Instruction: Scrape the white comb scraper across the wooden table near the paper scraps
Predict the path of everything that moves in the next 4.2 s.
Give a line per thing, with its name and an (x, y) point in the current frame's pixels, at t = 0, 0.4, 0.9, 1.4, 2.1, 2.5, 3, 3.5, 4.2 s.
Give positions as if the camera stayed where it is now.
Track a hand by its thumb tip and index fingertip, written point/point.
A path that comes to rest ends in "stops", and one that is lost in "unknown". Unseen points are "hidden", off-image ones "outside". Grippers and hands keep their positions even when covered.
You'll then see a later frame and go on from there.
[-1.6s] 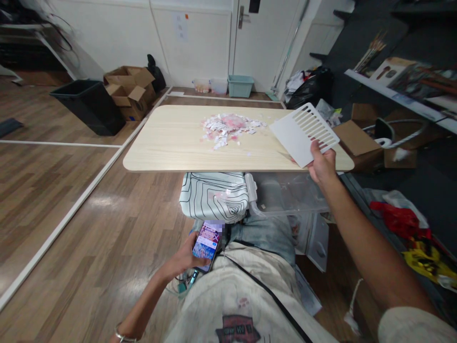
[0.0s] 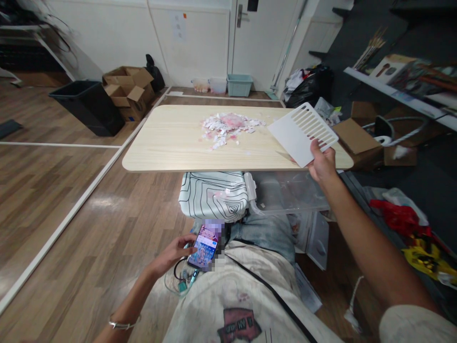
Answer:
left hand: (197, 250)/(202, 244) (194, 265)/(204, 244) (203, 263)/(206, 239) (203, 263)/(205, 239) (202, 262)/(207, 238) (213, 250)/(209, 235) (218, 242)/(211, 234) (193, 265)/(202, 245) (193, 261)/(201, 245)

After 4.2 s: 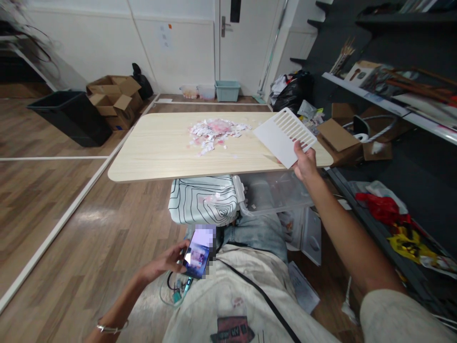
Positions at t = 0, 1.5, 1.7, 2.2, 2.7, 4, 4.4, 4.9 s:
white comb scraper: (285, 137) (269, 147) (267, 152) (281, 158) (288, 162) (275, 157) (263, 163) (257, 166)
left hand: (185, 269)/(194, 252) (177, 220)/(174, 225) (163, 184)/(160, 191) (165, 144)/(162, 141) stops
right hand: (295, 140)/(291, 141) (278, 148)/(272, 151) (275, 152)/(269, 154) (291, 158)/(284, 161) (296, 166)/(292, 167) (279, 164)/(279, 175) (267, 170)/(269, 184) (261, 171)/(264, 186)

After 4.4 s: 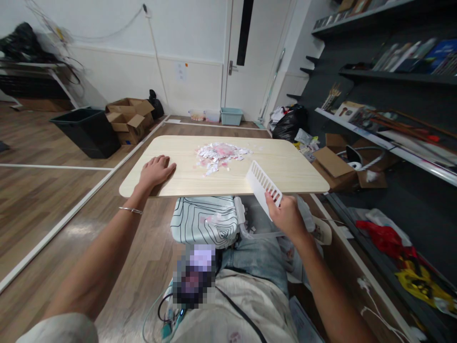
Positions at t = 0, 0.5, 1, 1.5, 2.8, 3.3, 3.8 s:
white comb scraper: (263, 187) (258, 189) (259, 191) (259, 192) (250, 198) (249, 196) (260, 183)
right hand: (266, 193)/(269, 207) (261, 194)/(264, 209) (262, 194)/(266, 209) (264, 195)/(264, 204) (255, 198)/(256, 201) (255, 197)/(254, 202) (266, 194)/(262, 188)

